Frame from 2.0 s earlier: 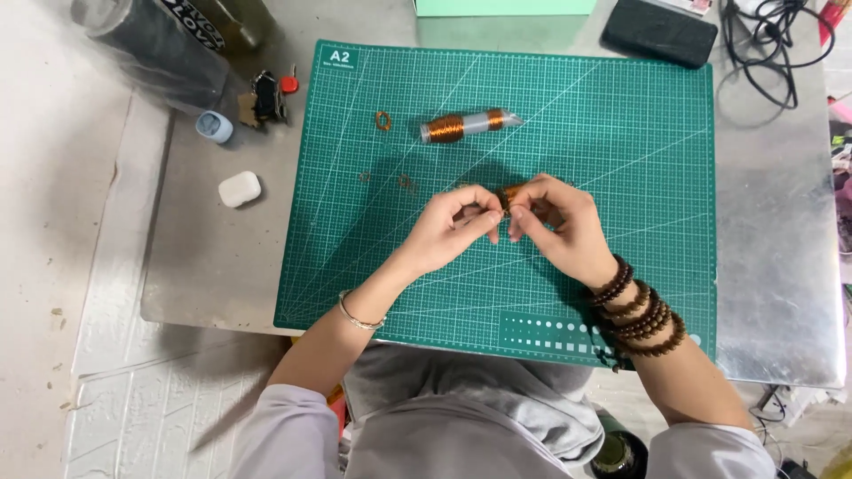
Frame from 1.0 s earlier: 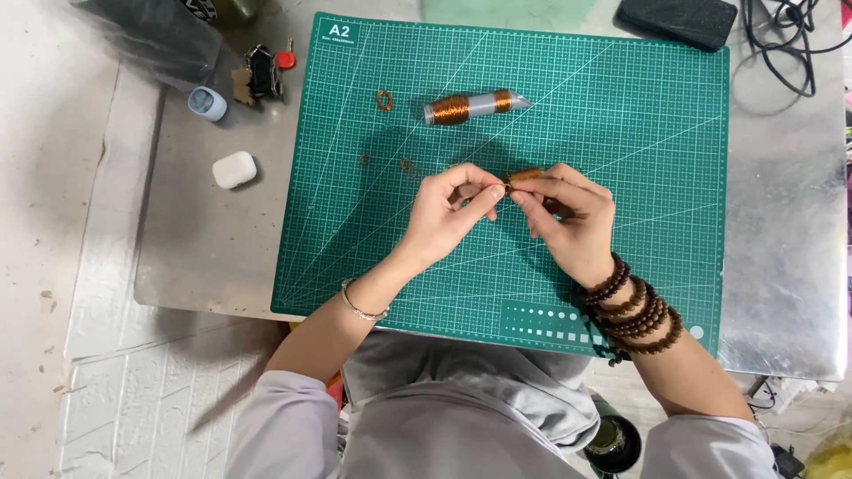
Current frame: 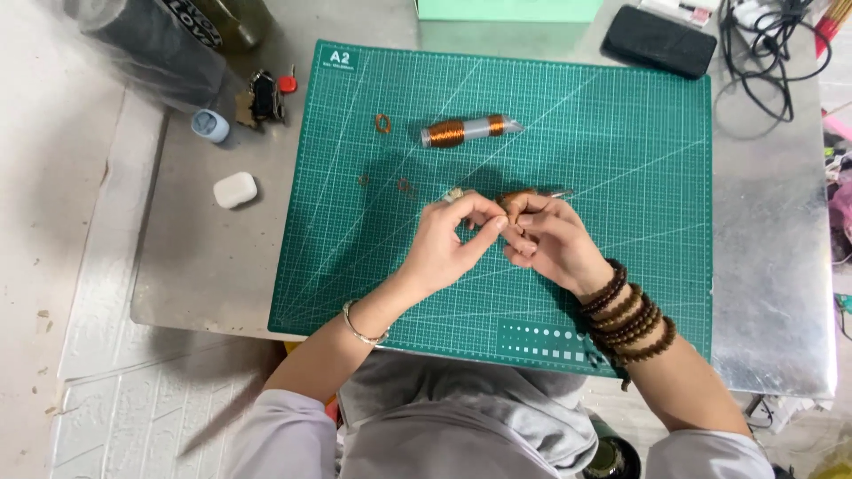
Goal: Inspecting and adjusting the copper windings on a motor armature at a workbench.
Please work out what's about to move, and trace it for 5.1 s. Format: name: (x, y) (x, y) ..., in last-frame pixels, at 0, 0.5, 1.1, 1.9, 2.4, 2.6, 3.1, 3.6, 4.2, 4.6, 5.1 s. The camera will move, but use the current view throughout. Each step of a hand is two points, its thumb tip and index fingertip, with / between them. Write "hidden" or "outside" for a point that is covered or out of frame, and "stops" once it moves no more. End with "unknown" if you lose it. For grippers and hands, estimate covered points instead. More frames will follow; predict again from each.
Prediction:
small piece of copper wire: (509, 221) (504, 212) (506, 216) (499, 219) (500, 219) (504, 223) (447, 201) (404, 185) hidden hidden hidden
left hand: (503, 219)/(506, 218) (500, 221)/(503, 219) (499, 218)/(505, 213) (496, 221)/(496, 215) (493, 222)/(499, 223) (497, 223)/(503, 232) (431, 187)/(436, 197) (399, 192)/(396, 187) (484, 210)/(483, 208) stops
right hand: (516, 221)/(508, 220) (507, 210)/(504, 208) (513, 215)/(511, 221) (506, 222)/(501, 225) (506, 221)/(499, 222) (510, 224)/(503, 229) (528, 200)/(531, 171) (529, 212)/(524, 187) (525, 215)/(524, 191) (524, 216)/(521, 190) (534, 203)/(536, 198)

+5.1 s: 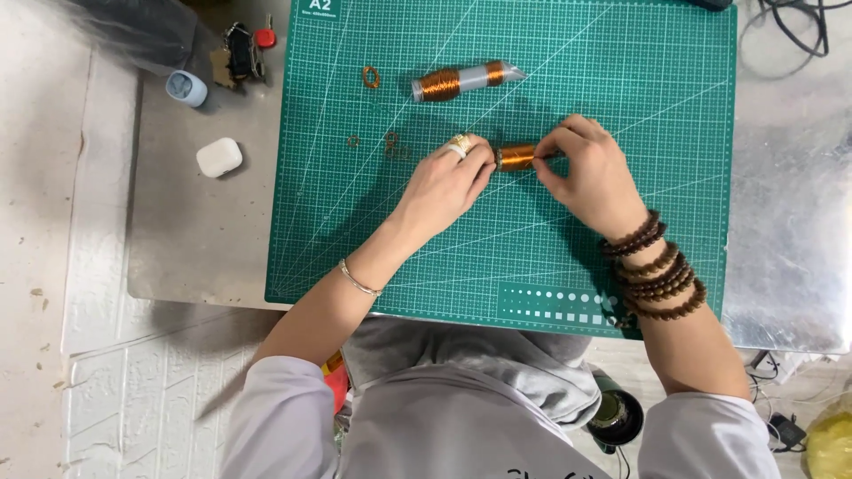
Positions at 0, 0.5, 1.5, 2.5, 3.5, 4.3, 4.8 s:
copper-wound motor armature: (515, 157) (514, 160) (519, 170) (521, 185) (518, 190) (525, 196) (515, 182)
left hand: (488, 164)/(488, 169) (492, 169)/(487, 166) (499, 183)/(506, 166) (491, 189)/(501, 182) (494, 201)/(505, 169) (488, 201)/(518, 188) (484, 185)/(491, 175)
right hand: (538, 162)/(541, 156) (540, 163)/(541, 155) (550, 157)/(552, 160) (544, 170)/(538, 184) (562, 156)/(566, 154) (593, 129)/(593, 130) (575, 145)/(569, 143)

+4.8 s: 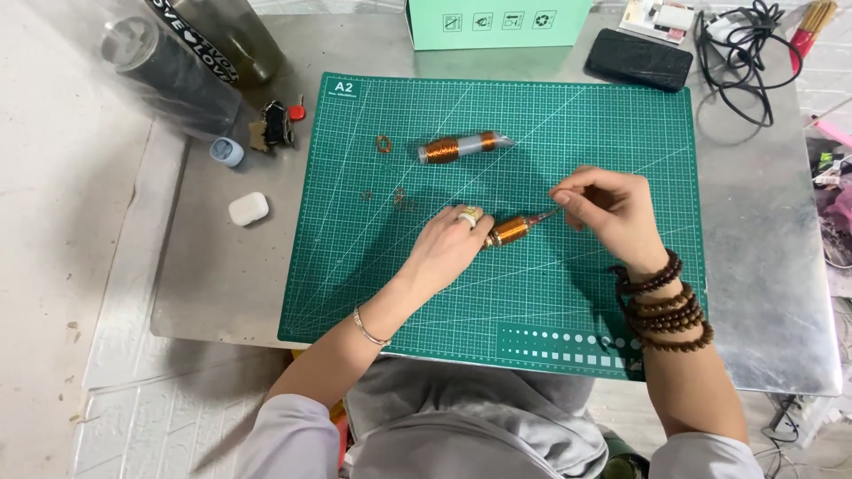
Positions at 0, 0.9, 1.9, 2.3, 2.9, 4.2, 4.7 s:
copper-wound motor armature: (510, 230) (509, 218) (505, 223) (504, 223) (501, 222) (494, 215) (492, 209)
left hand: (482, 234)/(489, 225) (423, 186)/(416, 193) (485, 236)/(481, 228) (479, 227)/(476, 229) (480, 216)/(477, 220) (497, 230)/(495, 229) (495, 234)/(495, 231)
right hand: (557, 197)/(552, 196) (513, 231)/(512, 204) (508, 239)/(505, 209) (518, 237)/(515, 214) (517, 238)/(510, 215) (503, 237)/(505, 217) (503, 233)/(505, 213)

